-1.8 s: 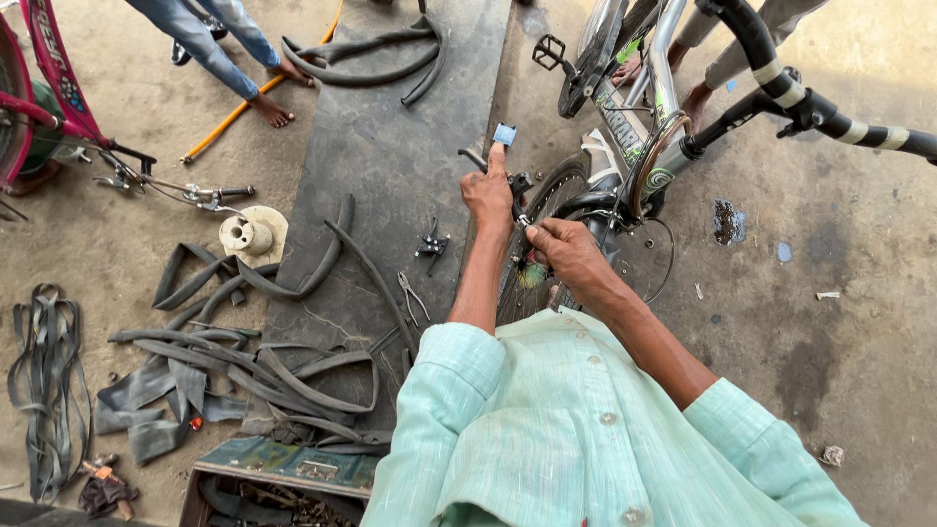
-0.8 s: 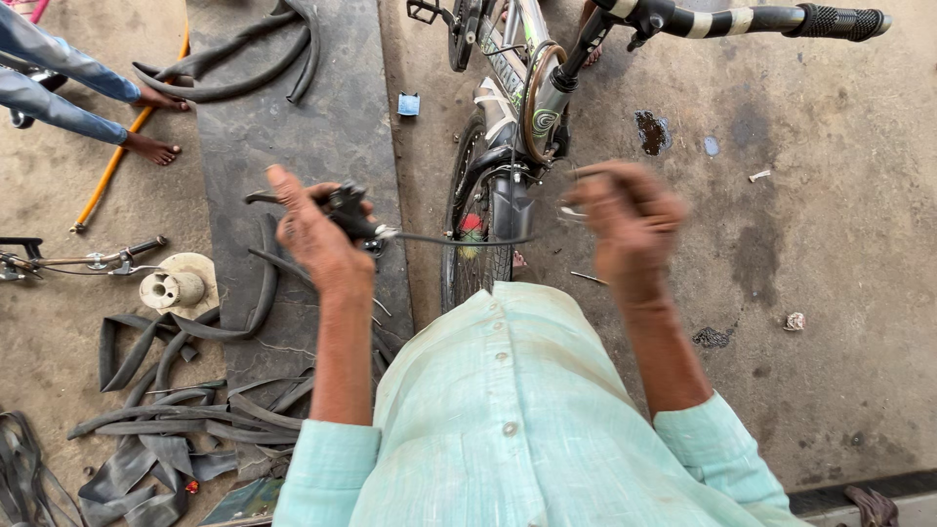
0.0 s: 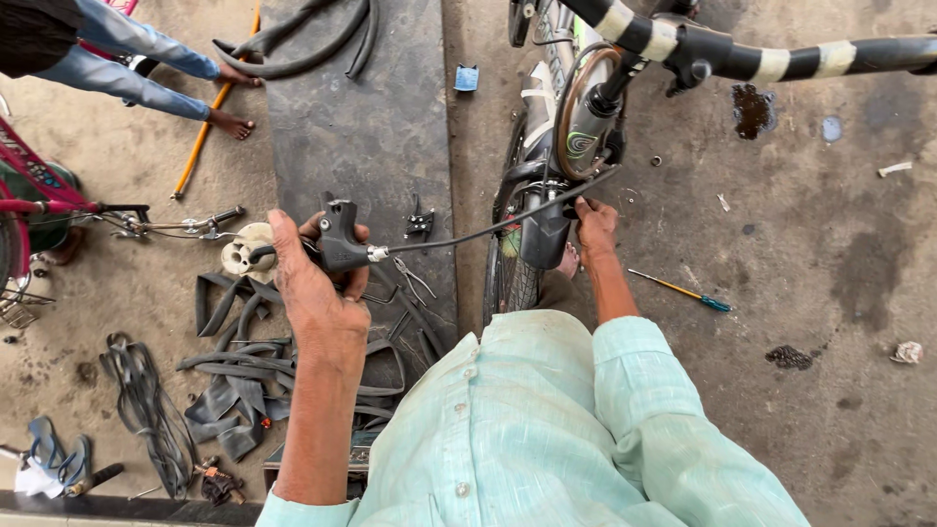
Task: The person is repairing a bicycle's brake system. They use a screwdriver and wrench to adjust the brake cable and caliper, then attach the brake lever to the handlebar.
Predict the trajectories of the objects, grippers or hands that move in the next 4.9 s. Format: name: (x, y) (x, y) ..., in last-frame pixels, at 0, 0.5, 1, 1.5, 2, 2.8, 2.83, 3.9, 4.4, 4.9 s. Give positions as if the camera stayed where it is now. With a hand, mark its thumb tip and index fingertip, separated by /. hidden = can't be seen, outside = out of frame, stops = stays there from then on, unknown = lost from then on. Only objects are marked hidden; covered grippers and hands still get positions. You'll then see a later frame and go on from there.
black brake lever: (337, 246) (368, 265) (369, 276) (343, 299) (384, 276) (354, 258) (350, 261) (364, 320) (366, 356) (377, 364)
black brake cable: (498, 225) (520, 241) (513, 257) (486, 288) hidden hidden hidden (569, 323) (545, 343) (571, 344)
silver and green bicycle: (574, 124) (590, 91) (584, 112) (576, 142) stops
left hand: (264, 210)/(321, 217) (300, 244)/(352, 238) (300, 266)/(349, 254) (279, 285)/(331, 269) (325, 247)/(373, 252) (301, 231)/(345, 248) (295, 235)/(341, 249) (308, 279)/(354, 260) (280, 360)/(368, 307) (293, 325)/(374, 333)
right hand: (576, 195)/(568, 202) (581, 187)/(591, 182) unknown

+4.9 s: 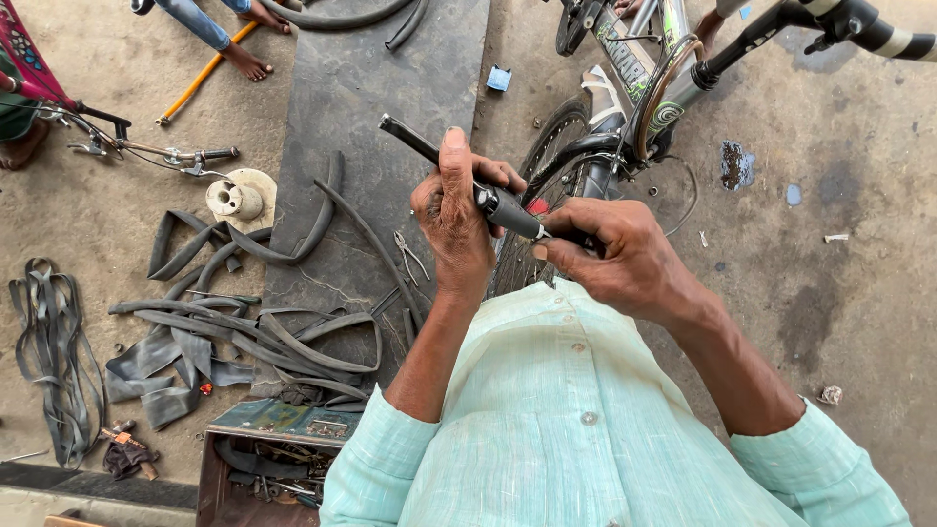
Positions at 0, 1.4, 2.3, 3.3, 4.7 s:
black brake lever: (501, 208) (509, 277) (509, 258) (503, 247) (506, 235)
black brake cable: (694, 190) (698, 187) (695, 190) (690, 183) (708, 164)
left hand: (450, 142)/(499, 183) (553, 295)/(547, 260) (545, 269)/(546, 238) (538, 260)/(541, 234) (537, 247)/(541, 229)
right hand: (539, 253)/(544, 249) (564, 291)/(560, 267) (566, 248)/(562, 262) (556, 261)/(553, 237) (554, 251)/(559, 240)

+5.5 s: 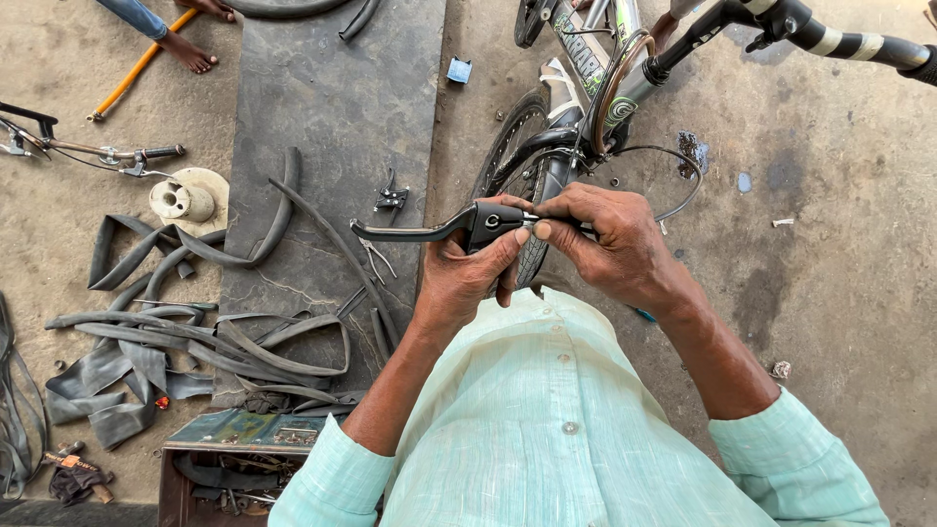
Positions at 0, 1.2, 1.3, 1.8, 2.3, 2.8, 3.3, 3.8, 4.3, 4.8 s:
black brake lever: (493, 222) (537, 200) (540, 196) (530, 200) (516, 206) (508, 201) (506, 207) (515, 200) (522, 219) (516, 233)
black brake cable: (698, 173) (646, 182) (659, 183) (689, 173) (715, 135) (681, 198) (700, 198) (641, 186) (666, 198) (689, 195)
small steel wrench: hidden hidden hidden hidden (691, 179) (639, 224) (595, 264) (555, 298) hidden hidden
left hand: (526, 233)/(526, 210) (574, 212)/(577, 186) (571, 215)/(575, 185) (508, 169)/(571, 195) (499, 177)/(526, 222) (487, 162)/(516, 175) (473, 153)/(490, 175) (492, 161)/(500, 177) (500, 172)/(505, 175) (500, 185)/(501, 194)
right hand: (538, 233)/(542, 216) (560, 237)/(560, 218) (574, 237)/(573, 215) (589, 210)/(578, 200) (568, 221)/(553, 200) (555, 211)/(548, 208) (542, 230)/(546, 218) (545, 223)/(540, 226) (555, 242)/(552, 235) (546, 231)/(545, 232)

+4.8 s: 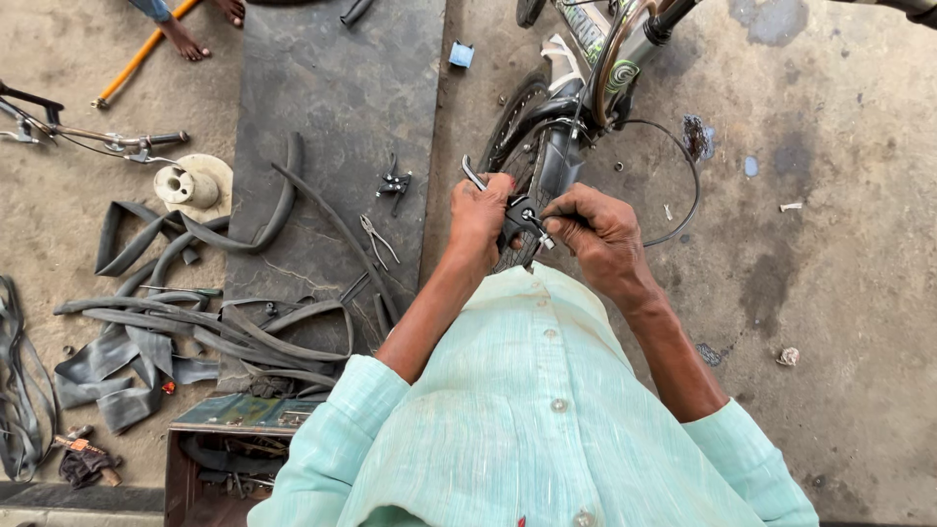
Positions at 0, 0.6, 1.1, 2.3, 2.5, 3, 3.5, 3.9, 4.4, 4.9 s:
black brake lever: (520, 220) (492, 176) (505, 167) (551, 268) (578, 245) (687, 215) (621, 236) (595, 193) (552, 179) (491, 177)
black brake cable: (695, 176) (685, 182) (723, 166) (717, 173) (708, 183) (699, 138) (750, 175) (687, 135) (679, 149) (727, 193)
left hand: (503, 171)/(504, 180) (437, 106)/(455, 122) (471, 102)/(489, 116) (410, 201)/(445, 192) (329, 180)/(402, 168) (546, 201)/(581, 224) (538, 179)/(557, 190) (490, 148)/(523, 125) (577, 153)/(577, 147) (514, 132)/(516, 153)
right hand: (549, 216)/(548, 217) (522, 200)/(534, 187) (546, 197)/(557, 168) (583, 273)/(573, 252) (609, 259)/(603, 239) (731, 223)/(732, 208) (686, 223)/(683, 208) (685, 203)/(677, 190) (665, 218)/(659, 207) (881, 234)/(868, 233)

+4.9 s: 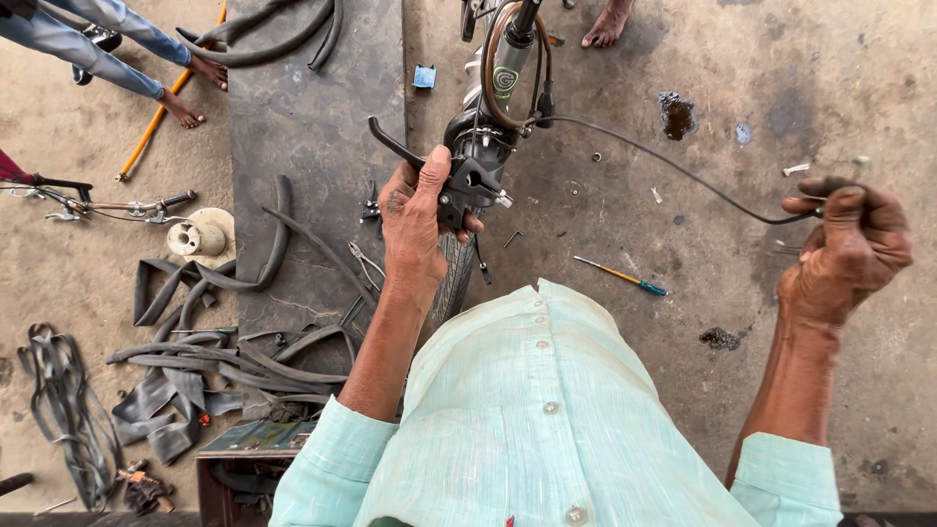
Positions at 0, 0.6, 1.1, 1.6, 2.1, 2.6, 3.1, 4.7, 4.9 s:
black brake lever: (466, 186) (547, 268) (651, 283) (674, 319) (605, 328) (605, 328) (605, 328) hidden hidden
black brake lever: (485, 272) (485, 272) (485, 272) (485, 272) (485, 272) (485, 272) (485, 272) (543, 341) (508, 333)
black brake cable: (476, 246) (476, 246) (476, 246) (476, 246) (487, 250) (499, 254) (511, 258) (551, 272) (523, 227)
small steel wrench: hidden hidden hidden (681, 375) (634, 423) (605, 387) (603, 385) hidden hidden
dark crumpled rag: hidden hidden hidden hidden hidden hidden hidden (283, 78) (155, 122)
left hand: (438, 152)/(451, 169) (532, 239)/(536, 243) (499, 239)/(510, 242) (454, 248)/(461, 254) (471, 260)/(475, 264) (526, 217)/(502, 200) (560, 239)/(554, 233) (528, 320)/(536, 308) (502, 295)/(514, 289)
right hand: (839, 190)/(827, 190) (619, 299)/(614, 273) (672, 285)/(680, 278) (708, 316)/(704, 322) (681, 370)/(661, 371) (597, 373)/(597, 377) (600, 386)/(600, 384) (297, 96)/(264, 81) (126, 99)/(129, 79)

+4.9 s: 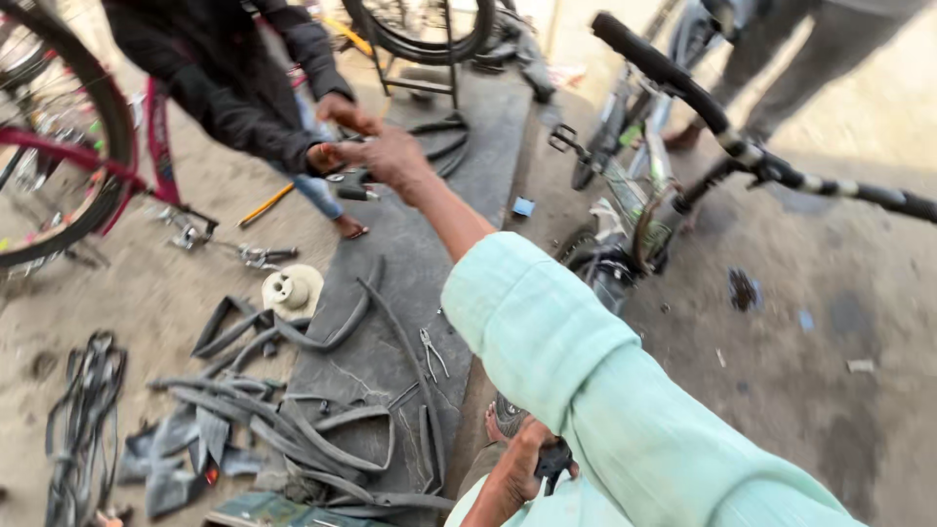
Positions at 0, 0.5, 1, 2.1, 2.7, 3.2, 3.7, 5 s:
black brake lever: (552, 463) (569, 366) (633, 321) (633, 400) (632, 386) (631, 378) (628, 367) (635, 393)
black brake cable: (595, 372) (584, 200) (621, 159) (634, 178) (596, 169) (598, 222) (598, 210) (631, 272)
left hand: (557, 419)/(569, 420) (554, 291)/(603, 312) (629, 249)/(664, 268) (616, 254)/(635, 261) (592, 221)/(611, 231) (647, 333)/(659, 344) (646, 322)/(649, 332) (657, 392)/(656, 388)
right hand: (346, 147)/(352, 137) (723, 286)/(710, 273) (659, 384)/(658, 363) (649, 418)/(641, 425) (662, 406)/(646, 421) (700, 398)/(672, 402) (684, 406)/(666, 409) (695, 414)/(683, 385)

